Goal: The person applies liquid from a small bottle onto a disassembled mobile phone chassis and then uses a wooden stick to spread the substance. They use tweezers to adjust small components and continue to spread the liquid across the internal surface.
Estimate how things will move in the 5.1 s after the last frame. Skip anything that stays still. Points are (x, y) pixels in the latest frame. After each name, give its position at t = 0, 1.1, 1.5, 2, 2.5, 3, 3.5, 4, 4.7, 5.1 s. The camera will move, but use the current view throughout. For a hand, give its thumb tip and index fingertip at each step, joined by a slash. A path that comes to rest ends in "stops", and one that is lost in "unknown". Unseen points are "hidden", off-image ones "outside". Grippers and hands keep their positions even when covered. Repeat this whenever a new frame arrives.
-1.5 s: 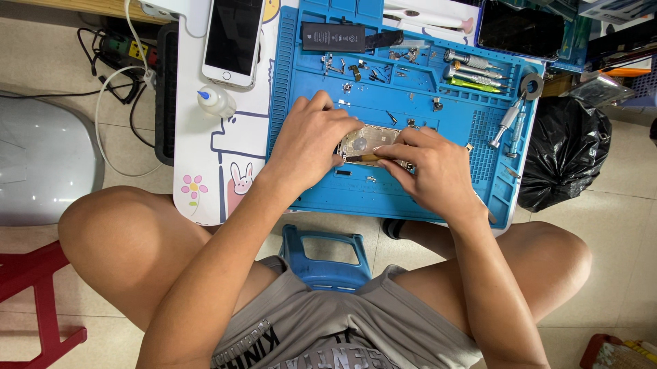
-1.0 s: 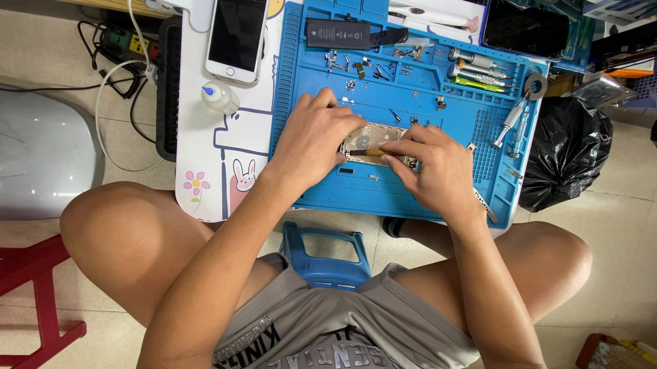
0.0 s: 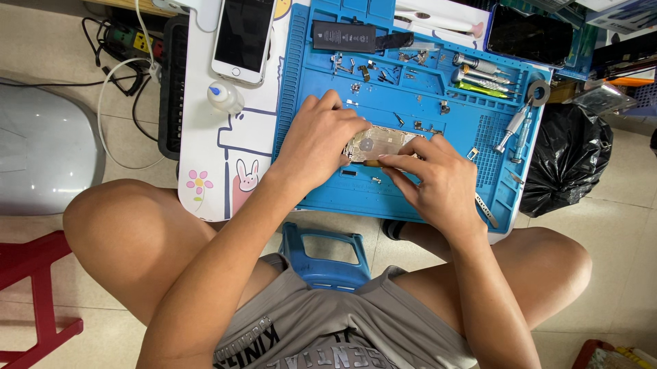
left hand: (350, 163)/(363, 133) (348, 164)/(365, 134) (347, 163)/(364, 134) (345, 161)/(364, 133) (346, 162)/(364, 135) (345, 162)/(364, 134) (346, 162)/(364, 133) (348, 163)/(364, 134) (362, 151)/(352, 150) (354, 149)/(350, 152)

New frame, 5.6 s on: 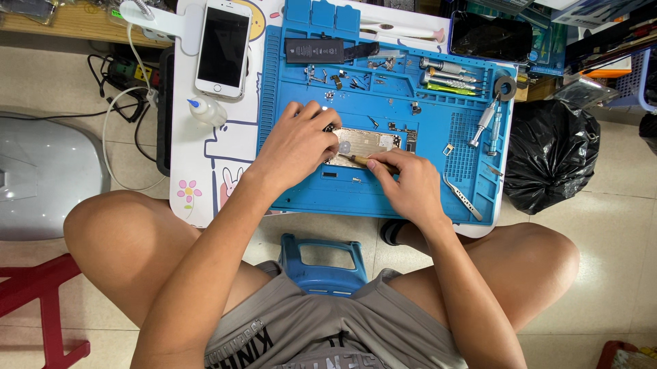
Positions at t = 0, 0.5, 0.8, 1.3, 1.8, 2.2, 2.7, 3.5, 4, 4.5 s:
wooden-handled scraper tool: (365, 162) (364, 162) (366, 162) (365, 162) (366, 161) (367, 156) (376, 149) (374, 141) (372, 138) (370, 137)
left hand: (335, 149)/(327, 154) (334, 155)/(328, 157) (334, 152)/(330, 155) (334, 144)/(326, 148) (310, 135)/(307, 143) (263, 147)/(258, 159) (231, 163)/(224, 149) (311, 156)/(313, 149) (336, 164)/(334, 126) (335, 166)/(334, 126)
right hand: (373, 160)/(369, 160) (371, 161)/(368, 160) (371, 161)/(368, 160) (372, 161)/(368, 160) (373, 160)/(368, 162) (373, 156)/(369, 158) (383, 148)/(378, 148) (378, 143)/(376, 136) (375, 138)/(373, 132) (372, 137)/(373, 133)

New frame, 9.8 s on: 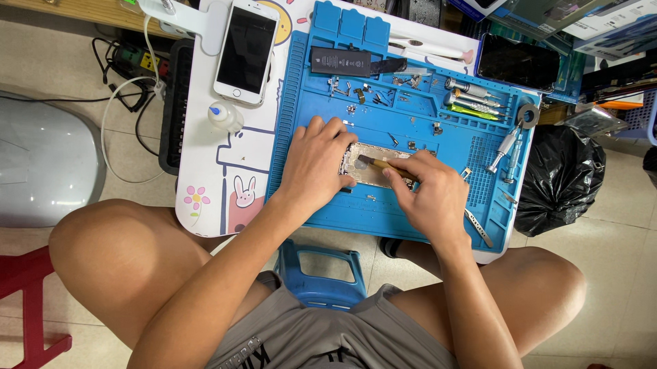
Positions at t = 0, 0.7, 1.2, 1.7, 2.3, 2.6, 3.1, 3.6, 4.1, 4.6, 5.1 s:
wooden-handled scraper tool: (386, 167) (382, 177) (366, 189) (365, 182) (363, 187) (362, 185) (364, 189) (362, 182) (364, 181) (363, 179) (364, 175)
right hand: (388, 170)/(389, 166) (383, 180)/(378, 172) (371, 199)/(363, 187) (368, 193)/(365, 178) (366, 198)/(362, 184) (365, 195)/(363, 181) (367, 198)/(364, 184) (365, 193)/(363, 179) (365, 191)/(364, 176) (365, 192)/(364, 174) (365, 187)/(364, 168)

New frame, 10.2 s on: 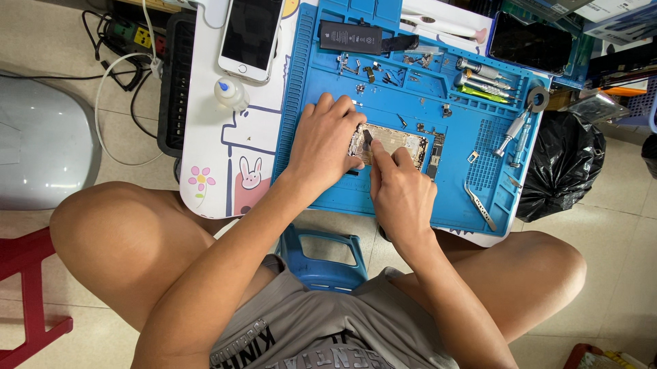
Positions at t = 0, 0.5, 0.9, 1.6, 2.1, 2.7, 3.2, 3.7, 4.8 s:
wooden-handled scraper tool: (377, 152) (387, 147) (387, 143) (387, 143) (390, 141) (389, 135) (388, 136) (389, 137) (387, 142)
right hand: (379, 160)/(374, 148) (383, 148)/(380, 144) (390, 147)/(382, 140) (392, 145)/(382, 136) (396, 143)/(387, 132) (394, 141)/(384, 132) (391, 139)/(382, 134) (393, 141)/(384, 132) (391, 145)/(382, 137)

